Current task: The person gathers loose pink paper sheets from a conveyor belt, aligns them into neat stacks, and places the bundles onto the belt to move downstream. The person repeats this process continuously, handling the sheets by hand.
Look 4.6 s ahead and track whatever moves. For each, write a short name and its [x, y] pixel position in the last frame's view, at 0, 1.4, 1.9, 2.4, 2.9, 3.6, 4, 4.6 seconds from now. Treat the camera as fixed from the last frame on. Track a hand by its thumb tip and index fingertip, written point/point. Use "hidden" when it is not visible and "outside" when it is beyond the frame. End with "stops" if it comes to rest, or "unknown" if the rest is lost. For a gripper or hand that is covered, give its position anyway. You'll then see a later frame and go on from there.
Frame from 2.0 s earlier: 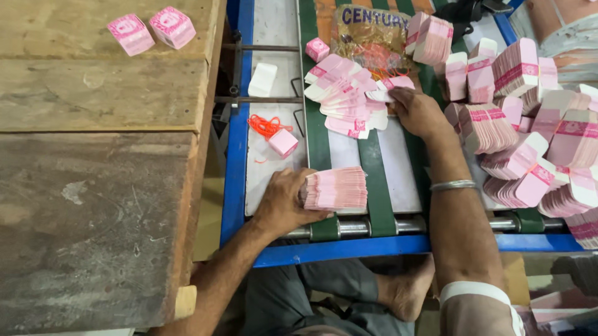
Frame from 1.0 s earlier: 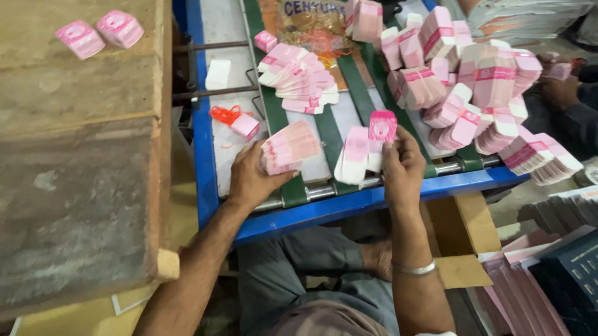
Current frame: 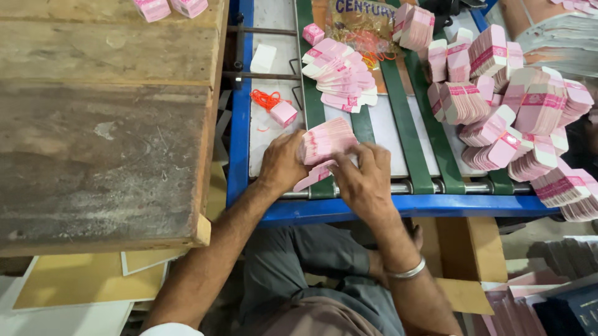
stack of pink paper sheets: [328, 140] [320, 152] [327, 150] [331, 146] [332, 145] [331, 147] [330, 147] [329, 152]
left hand: [322, 166]/[308, 137] [319, 176]/[317, 136] [319, 173]/[310, 126] [316, 173]/[299, 122] [327, 175]/[300, 120] [330, 177]/[301, 118] [326, 176]/[296, 112] [323, 177]/[308, 139]
right hand: [333, 168]/[337, 154] [332, 172]/[324, 137] [331, 170]/[329, 119] [339, 166]/[355, 114] [336, 162]/[353, 120] [347, 146]/[349, 123] [342, 158]/[350, 124] [337, 162]/[344, 135]

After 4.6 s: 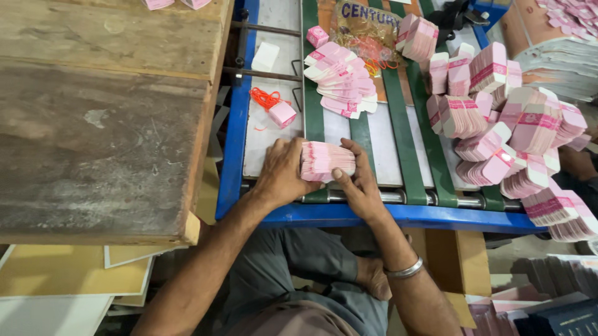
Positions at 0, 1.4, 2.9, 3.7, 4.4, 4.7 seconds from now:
left hand: [320, 185]/[308, 146] [314, 186]/[308, 151] [321, 182]/[320, 148] [311, 167]/[316, 139] stops
right hand: [335, 171]/[343, 144] [327, 187]/[334, 140] [331, 186]/[340, 145] [337, 197]/[340, 188] [333, 194]/[333, 184] [331, 197]/[329, 185]

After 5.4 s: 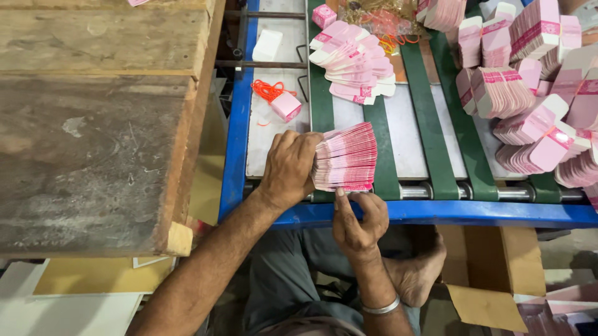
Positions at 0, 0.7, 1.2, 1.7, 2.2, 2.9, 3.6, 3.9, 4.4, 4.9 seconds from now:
stack of pink paper sheets: [345, 159] [370, 158] [421, 139] [418, 137] stops
left hand: [324, 169]/[322, 137] [353, 165]/[348, 137] [399, 148]/[401, 118] [400, 144]/[400, 117] [398, 140]/[400, 114] [399, 141]/[399, 113] [397, 138]/[400, 113] stops
right hand: [340, 196]/[338, 189] [354, 202]/[359, 189] [391, 183]/[407, 167] [393, 174]/[408, 158] [394, 173]/[405, 156] [394, 174]/[405, 157] [391, 174]/[410, 157] [392, 173]/[408, 155] stops

